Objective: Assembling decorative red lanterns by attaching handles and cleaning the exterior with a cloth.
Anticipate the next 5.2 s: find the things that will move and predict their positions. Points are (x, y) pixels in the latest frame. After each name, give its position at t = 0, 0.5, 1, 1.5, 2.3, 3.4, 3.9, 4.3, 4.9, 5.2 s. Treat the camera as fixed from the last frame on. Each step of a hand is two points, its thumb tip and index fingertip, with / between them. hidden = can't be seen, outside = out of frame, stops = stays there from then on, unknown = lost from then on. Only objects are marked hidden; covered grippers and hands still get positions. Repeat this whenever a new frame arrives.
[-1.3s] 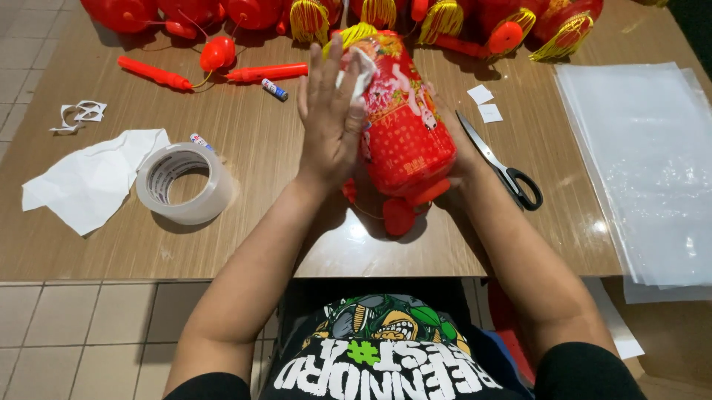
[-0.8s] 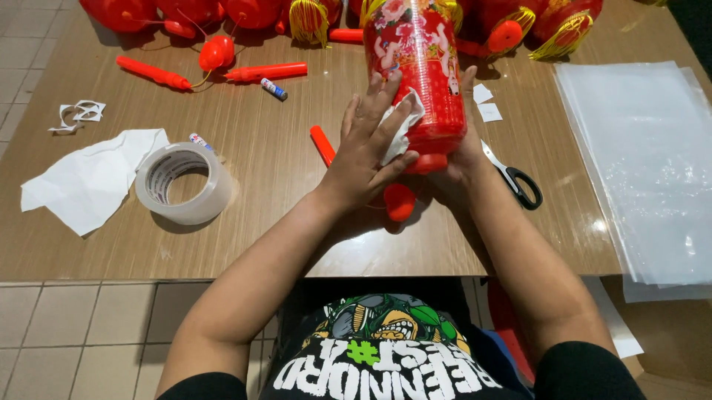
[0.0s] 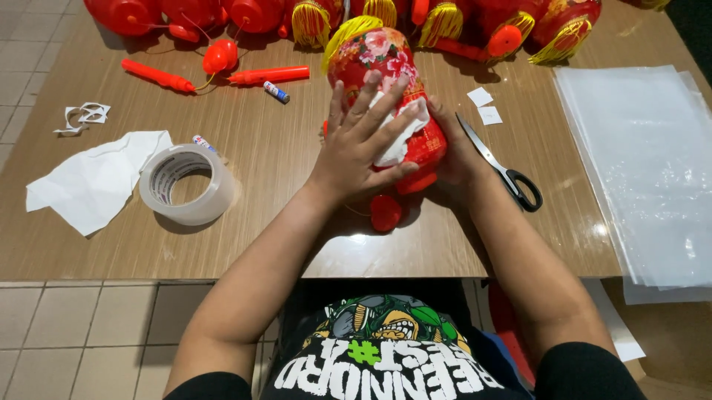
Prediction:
red printed lantern with yellow tassel and attached handle: (389, 109) (394, 101) (395, 108) (395, 114) (387, 121) (399, 102) (399, 102) (393, 105) (397, 80) (395, 85)
small crumpled white cloth: (397, 129) (385, 112) (377, 104) (371, 94) (343, 78) (368, 100) (361, 96) (356, 92) (383, 107) (376, 103)
left hand: (415, 163)/(420, 108) (392, 138)/(394, 84) (375, 122)/(381, 73) (369, 113)/(372, 72) (342, 96)/(339, 51) (364, 114)/(360, 65) (359, 110)/(353, 64) (352, 106)/(341, 60) (379, 124)/(381, 75) (371, 118)/(373, 71)
right hand: (432, 99)/(388, 100) (428, 91)/(385, 93) (431, 93)/(389, 92) (427, 98)/(392, 99) (425, 101)/(394, 107) (441, 90)/(401, 88) (446, 91)/(406, 87) (431, 96)/(388, 94) (450, 86)/(397, 82) (437, 99)/(398, 92)

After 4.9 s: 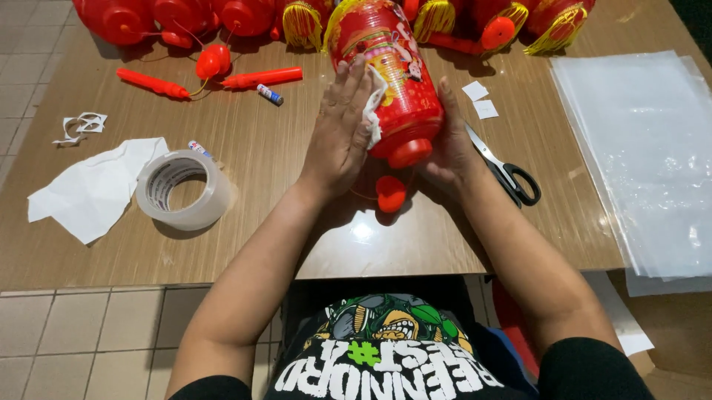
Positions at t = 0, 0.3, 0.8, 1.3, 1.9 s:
red printed lantern with yellow tassel and attached handle: (386, 78) (384, 82) (379, 87) (383, 84) (377, 108)
small crumpled white cloth: (373, 106) (365, 101) (377, 108) (384, 114) (318, 72)
left hand: (369, 122)/(369, 73) (361, 117)/(362, 69) (373, 127)/(376, 81) (373, 122)/(375, 76) (320, 92)/(306, 42)
right hand: (438, 82)/(387, 79) (426, 94)/(388, 89) (434, 91)/(384, 84) (426, 87)/(385, 82) (419, 102)/(380, 98)

